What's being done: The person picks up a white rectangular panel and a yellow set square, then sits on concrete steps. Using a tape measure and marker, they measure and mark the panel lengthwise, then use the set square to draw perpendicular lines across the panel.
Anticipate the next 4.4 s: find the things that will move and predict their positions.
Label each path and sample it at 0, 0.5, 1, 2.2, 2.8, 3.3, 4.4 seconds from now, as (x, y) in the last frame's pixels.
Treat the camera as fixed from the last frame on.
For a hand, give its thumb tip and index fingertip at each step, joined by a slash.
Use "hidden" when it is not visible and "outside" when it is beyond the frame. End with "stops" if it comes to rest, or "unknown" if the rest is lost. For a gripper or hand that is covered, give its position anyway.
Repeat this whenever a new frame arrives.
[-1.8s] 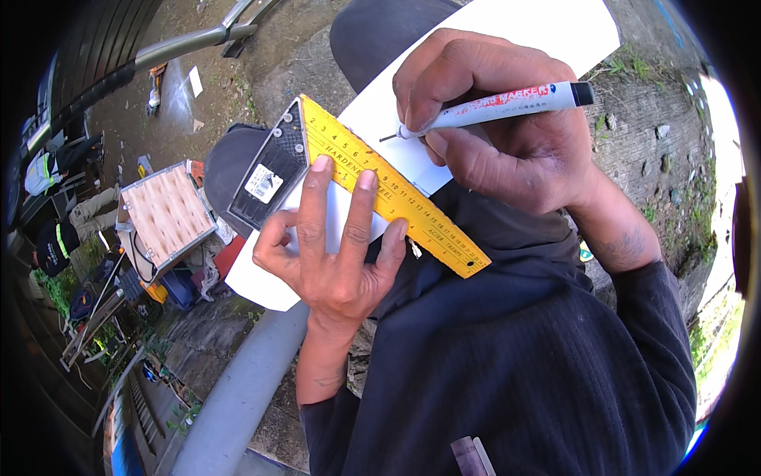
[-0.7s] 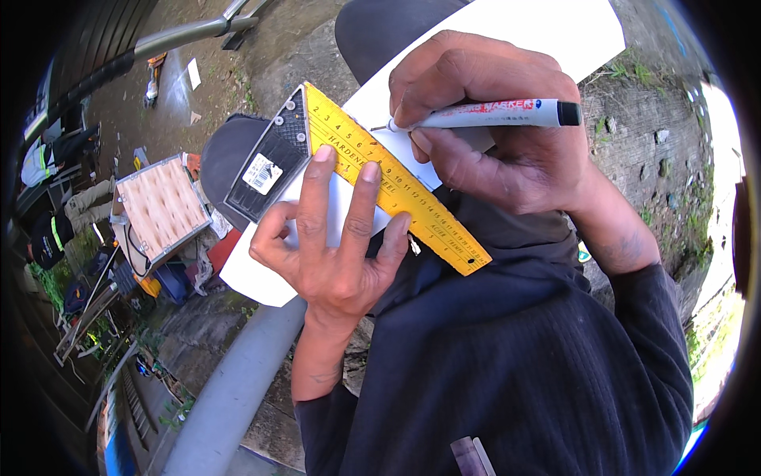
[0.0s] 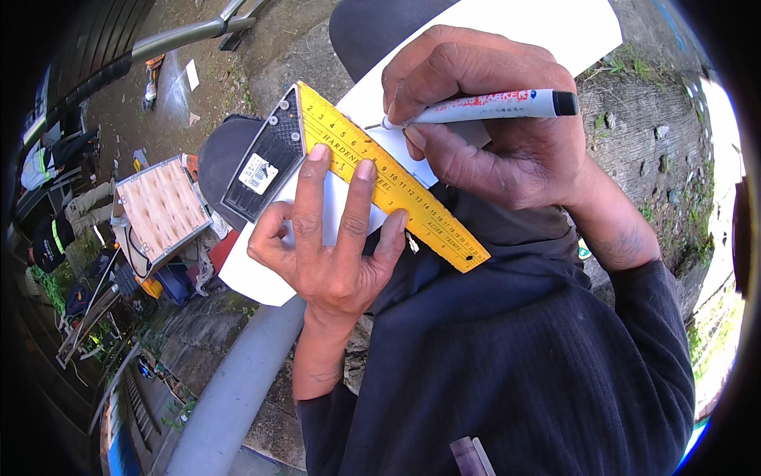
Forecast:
white marker pen: (484, 108) (479, 110) (478, 106) (472, 118) (472, 114) (498, 168) (470, 109)
right hand: (420, 126)/(412, 110) (421, 123)/(410, 108) (420, 124)/(406, 114) (421, 131)/(409, 118) (416, 134)/(410, 117) (451, 172)/(445, 163) (420, 138)/(416, 125)

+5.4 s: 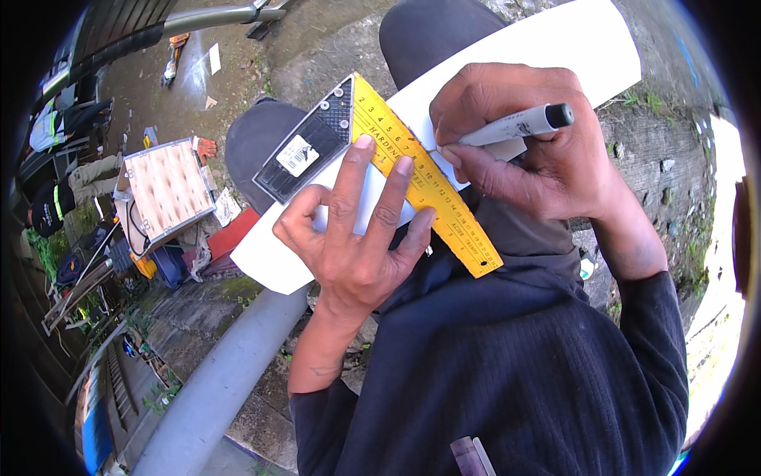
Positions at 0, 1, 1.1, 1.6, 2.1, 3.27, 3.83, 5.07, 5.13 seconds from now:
white rectangular panel: (420, 129) (420, 129) (420, 129) (420, 129) (420, 129) (420, 129) (456, 137) (434, 138) (435, 136)
yellow set square with black handle: (395, 150) (392, 150) (392, 150) (388, 152) (390, 152) (401, 157) (422, 165) (362, 291) (366, 287)
white marker pen: (505, 130) (522, 168) (523, 164) (534, 157) (505, 139) (564, 155) (641, 123) (661, 75) (663, 75)
left hand: (423, 211)/(402, 161) (418, 211)/(396, 158) (418, 211)/(396, 158) (414, 211)/(391, 159) (417, 211)/(394, 161) (430, 214)/(409, 166) (387, 166)/(350, 88) (336, 273)/(322, 270) (346, 270)/(332, 267)
right hand: (459, 148)/(461, 139) (479, 180)/(477, 166) (478, 176)/(477, 163) (485, 170)/(485, 162) (464, 161)/(463, 146) (515, 167)/(509, 156) (605, 71)/(588, 38) (633, 26)/(620, 4) (640, 34)/(634, 15)

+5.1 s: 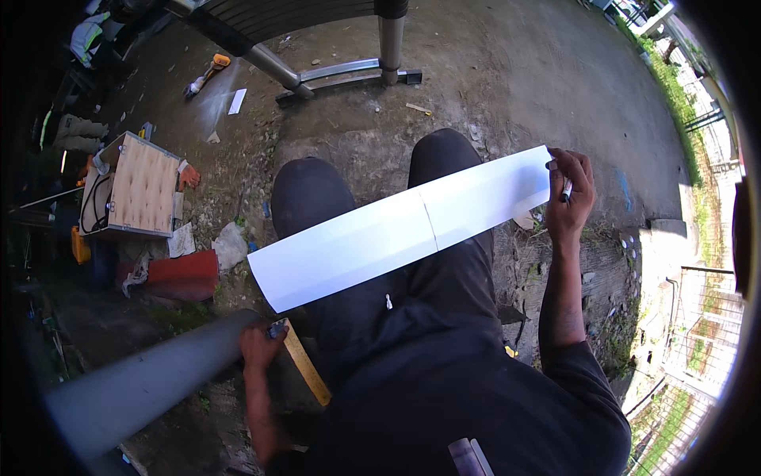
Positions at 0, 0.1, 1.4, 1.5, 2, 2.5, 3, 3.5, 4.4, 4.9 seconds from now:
white rectangular panel: (407, 226) (406, 227) (423, 253) (415, 250) (364, 191) stops
white marker pen: (566, 188) (569, 189) (582, 223) (584, 215) (581, 208) (535, 226) (485, 263) (475, 263) (447, 276) (414, 271)
gray marker cap: (470, 458) (470, 458) (470, 458) (470, 458) (470, 458) (415, 367) (374, 291) (343, 283) (387, 284) (401, 275)
left hand: (281, 327)/(267, 323) (289, 329)/(275, 324) (351, 282)/(338, 246) (335, 277)/(319, 251) (297, 178)/(278, 179) (419, 452)/(424, 435) (375, 290)/(372, 264) (359, 285)/(349, 263) (389, 297)/(386, 274) (398, 289)/(397, 274)
right hand: (553, 161)/(548, 147) (558, 165)/(557, 154) (567, 213)/(562, 198) (566, 201)/(558, 190) (588, 193)/(560, 172) (580, 242)/(530, 239) (504, 266)/(470, 275) (476, 268)/(450, 281) (434, 281)/(422, 279) (425, 278)/(423, 267)

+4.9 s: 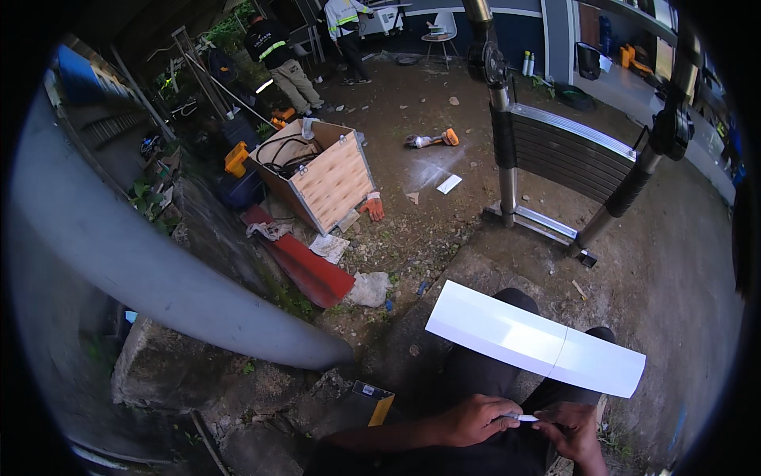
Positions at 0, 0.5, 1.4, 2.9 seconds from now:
white marker pen: (531, 419) (516, 427) (495, 435) (317, 399)
left hand: (515, 424)/(520, 415) (502, 434)/(505, 424) (486, 438)/(481, 449) (311, 406)/(309, 398)
right hand: (534, 427)/(539, 419) (520, 430)/(522, 426) (509, 437)/(504, 428) (508, 436)/(510, 425)

